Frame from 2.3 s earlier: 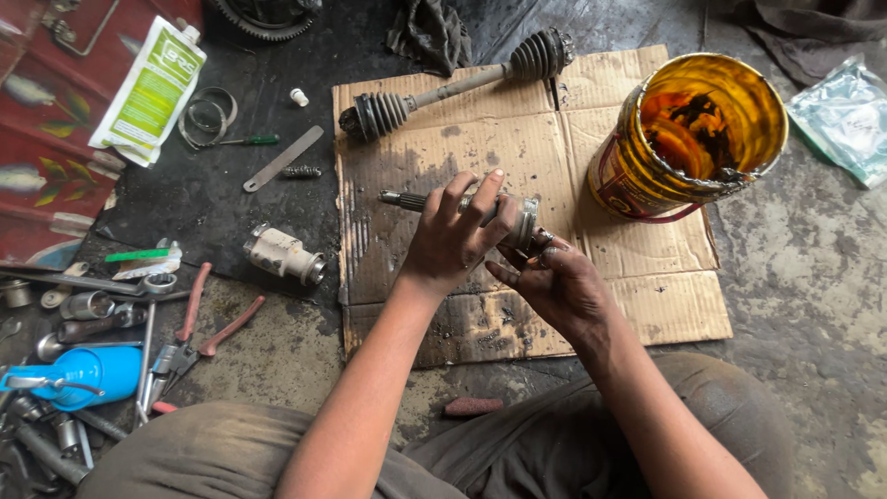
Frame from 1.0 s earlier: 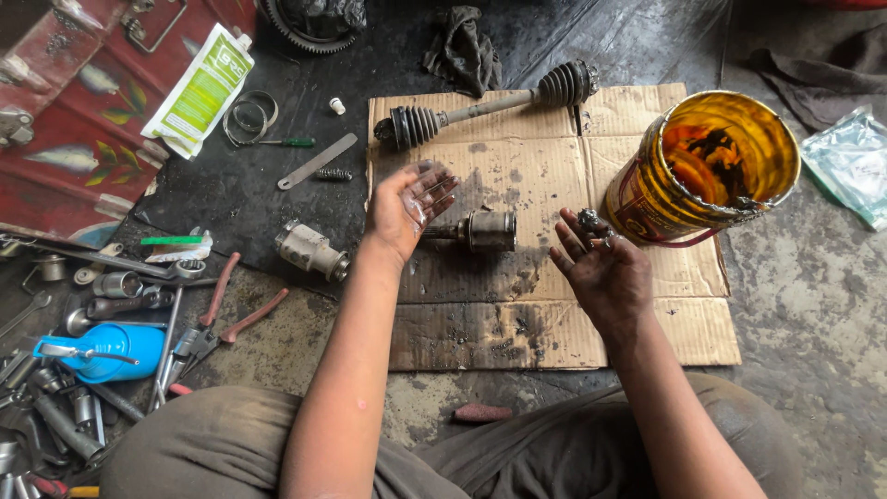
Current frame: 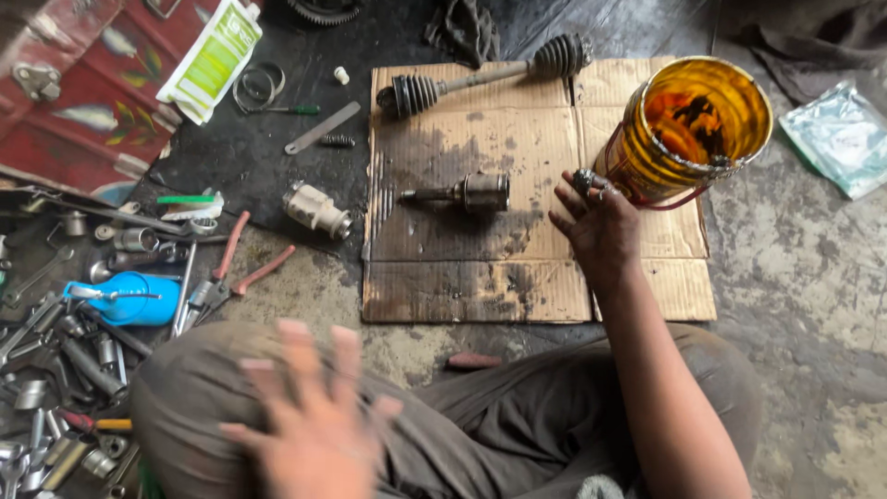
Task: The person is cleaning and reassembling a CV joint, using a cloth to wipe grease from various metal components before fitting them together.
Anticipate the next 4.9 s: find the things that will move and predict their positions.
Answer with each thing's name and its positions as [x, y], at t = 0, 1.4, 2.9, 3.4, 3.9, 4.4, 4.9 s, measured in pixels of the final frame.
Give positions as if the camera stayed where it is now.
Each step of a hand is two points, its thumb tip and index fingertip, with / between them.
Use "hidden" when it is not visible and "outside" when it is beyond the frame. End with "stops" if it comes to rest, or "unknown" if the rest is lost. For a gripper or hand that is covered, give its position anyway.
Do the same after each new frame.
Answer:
metal CV joint housing with splined shaft: [468, 193] [471, 191] [445, 154] [441, 154] [440, 153] [441, 158] [434, 161]
left hand: [392, 400]/[343, 318] [439, 207]/[444, 182] [460, 172]/[417, 135] [455, 169]/[408, 136] [457, 173]/[411, 136] [452, 173]/[402, 141] [471, 240]/[469, 206]
right hand: [604, 190]/[592, 186] [582, 176]/[567, 170] [717, 147]/[715, 128] [623, 195]/[689, 144] [679, 190]/[734, 170] [640, 206]/[619, 173] [734, 208]/[642, 163]

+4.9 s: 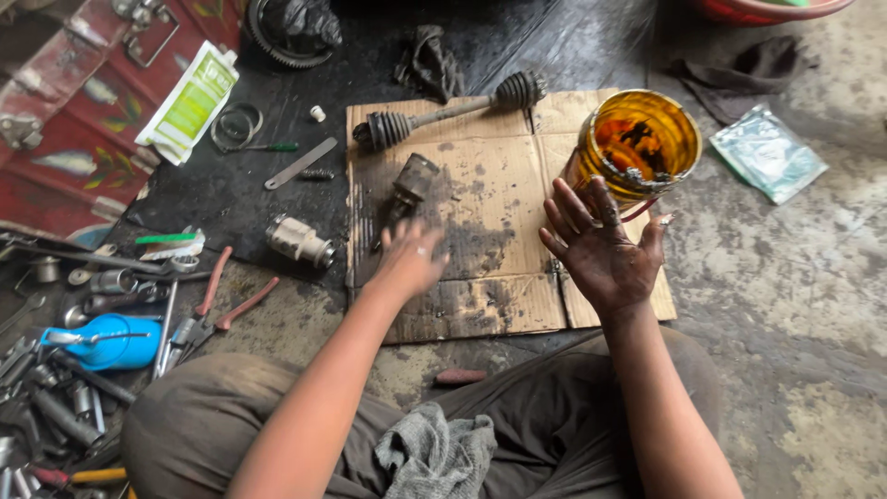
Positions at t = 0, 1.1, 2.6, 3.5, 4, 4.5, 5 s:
metal CV joint housing with splined shaft: [409, 190] [405, 181] [391, 171] stops
grey wiping cloth: [437, 452] [437, 452] [437, 452] [470, 240] [466, 233] [498, 210] [460, 233]
left hand: [448, 260]/[444, 229] [438, 222]/[425, 215] [464, 272]/[449, 257] [452, 178]/[441, 203] [427, 177]/[466, 206] [500, 219]/[486, 190] [477, 202]/[463, 203]
right hand: [670, 213]/[593, 180] [579, 204]/[591, 185] [655, 215]/[730, 168] [504, 222]/[520, 151] [579, 168]/[519, 134] [567, 176]/[498, 144] [506, 204]/[438, 203]

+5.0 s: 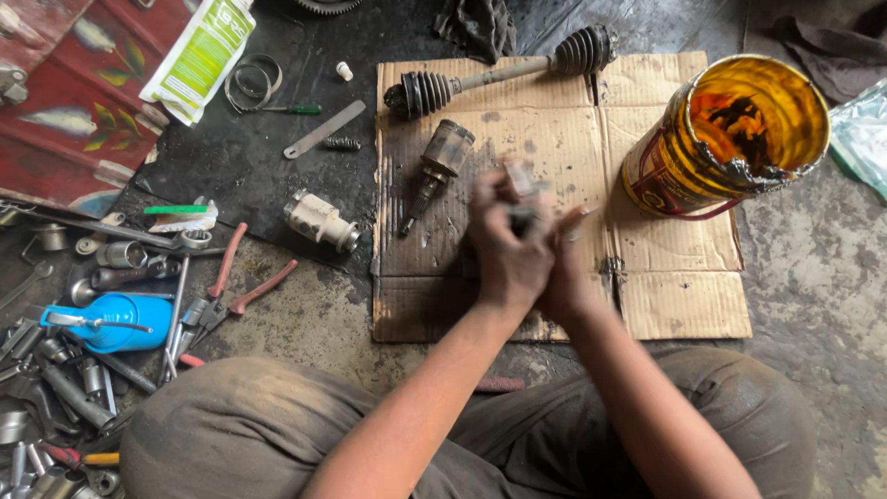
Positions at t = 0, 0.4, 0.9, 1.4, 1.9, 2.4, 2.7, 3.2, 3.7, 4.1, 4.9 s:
grey wiping cloth: [516, 222] [489, 285] [427, 241] [580, 237] [573, 264] [389, 212] [564, 285] [455, 212] [568, 262] [495, 225] [545, 234]
left hand: [552, 199]/[532, 197] [503, 186]/[474, 204] [308, 121]/[347, 136] [540, 150]/[574, 167] [537, 211]/[510, 165] [409, 147]/[408, 141] [562, 204]/[564, 208] [464, 163]/[492, 188] [557, 167]/[548, 197] [468, 155]/[460, 181] [562, 213]/[577, 203]
right hand: [593, 206]/[499, 193] [529, 224]/[462, 228] [502, 302]/[398, 310] [583, 221]/[519, 201] [575, 220]/[534, 195] [449, 311]/[453, 241] [550, 188]/[602, 131] [443, 299]/[398, 281] [512, 265]/[504, 229] [497, 276]/[485, 235] [517, 296]/[520, 215]

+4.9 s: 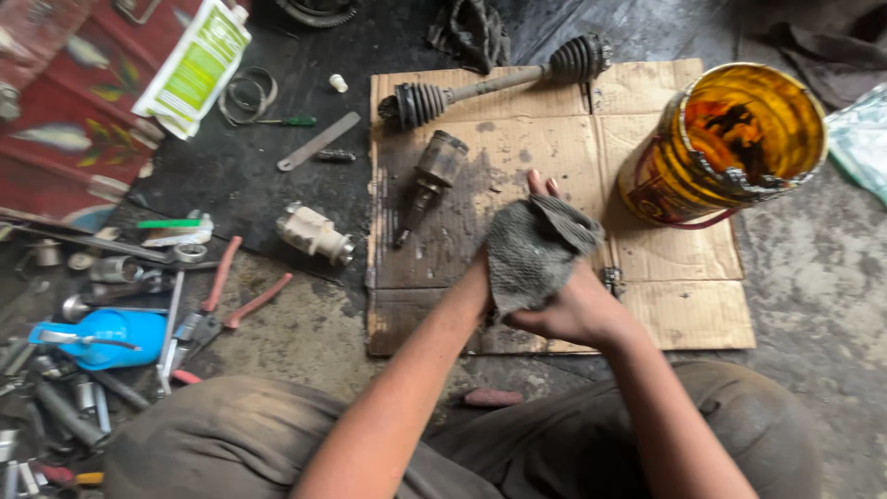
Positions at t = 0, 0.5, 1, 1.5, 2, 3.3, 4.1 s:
metal CV joint housing with splined shaft: [434, 176] [434, 176] [445, 155] [472, 221] [477, 203] [426, 198] [456, 211]
grey wiping cloth: [536, 249] [554, 240] [561, 233] [521, 249] [525, 229] [514, 239] [518, 226]
left hand: [552, 228]/[567, 218] [575, 243]/[579, 242] [475, 166]/[440, 129] [491, 178]/[416, 146] [496, 171]/[441, 160] [478, 172]/[435, 168] [477, 168]/[432, 180]
right hand: [507, 314]/[508, 233] [598, 190]/[566, 178] [605, 201]/[577, 195] [535, 226]/[517, 217] [502, 250]/[512, 232] [496, 241]/[475, 244] [511, 205]/[509, 211]

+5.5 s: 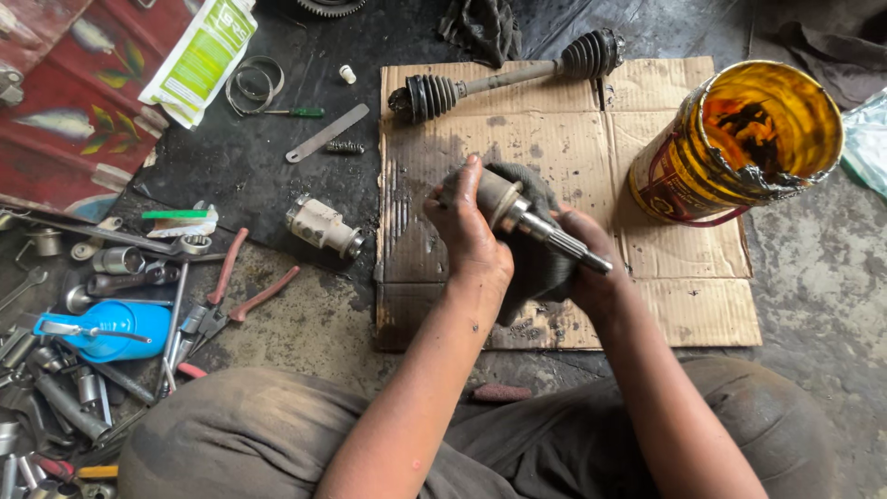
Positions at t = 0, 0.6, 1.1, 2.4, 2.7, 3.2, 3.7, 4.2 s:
metal CV joint housing with splined shaft: [513, 211] [533, 185] [550, 185] [490, 200] [435, 168] [462, 200] [471, 209] [487, 213]
grey wiping cloth: [532, 256] [556, 200] [554, 232] [527, 236] [484, 222] [608, 269] [614, 223] [566, 241]
left hand: [473, 162]/[451, 178] [516, 166]/[473, 151] [524, 172]/[497, 161] [491, 155]/[428, 156] [446, 137]/[384, 148] [433, 149]/[401, 170] [455, 153]/[411, 166] [480, 160]/[433, 171]
right hand: [558, 210]/[537, 213] [537, 222]/[535, 200] [576, 195]/[564, 191] [536, 237]/[527, 231] [484, 289]/[491, 290] [608, 227]/[602, 220] [673, 179]/[686, 196] [629, 183]/[621, 195]

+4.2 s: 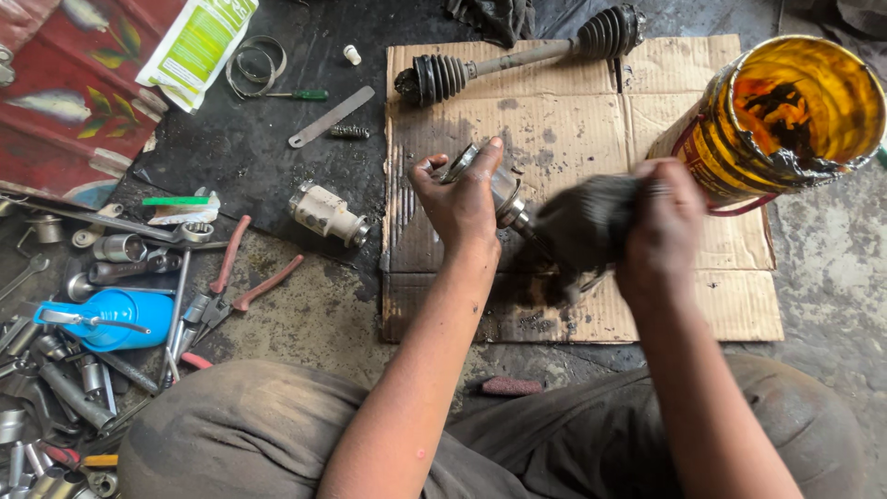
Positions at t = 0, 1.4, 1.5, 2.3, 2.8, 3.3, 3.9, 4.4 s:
metal CV joint housing with splined shaft: [499, 198] [510, 198] [503, 199] [541, 216] [529, 186] [494, 190] [492, 190] [463, 180]
grey wiping cloth: [582, 229] [543, 254] [534, 244] [523, 297] [517, 300] [515, 304] [537, 296] [548, 289]
left hand: [493, 142]/[443, 154] [504, 156]/[446, 155] [492, 155]/[441, 165] [547, 173]/[532, 101] [554, 153]/[488, 112] [487, 129]/[423, 117] [463, 137]/[425, 151] [422, 124]/[377, 133]
right hand: [651, 167]/[642, 180] [537, 238]/[544, 202] [526, 244]/[540, 208] [570, 256]/[520, 247] [533, 254]/[535, 224] [547, 280]/[548, 276] [597, 240]/[596, 249] [598, 251]/[567, 234]

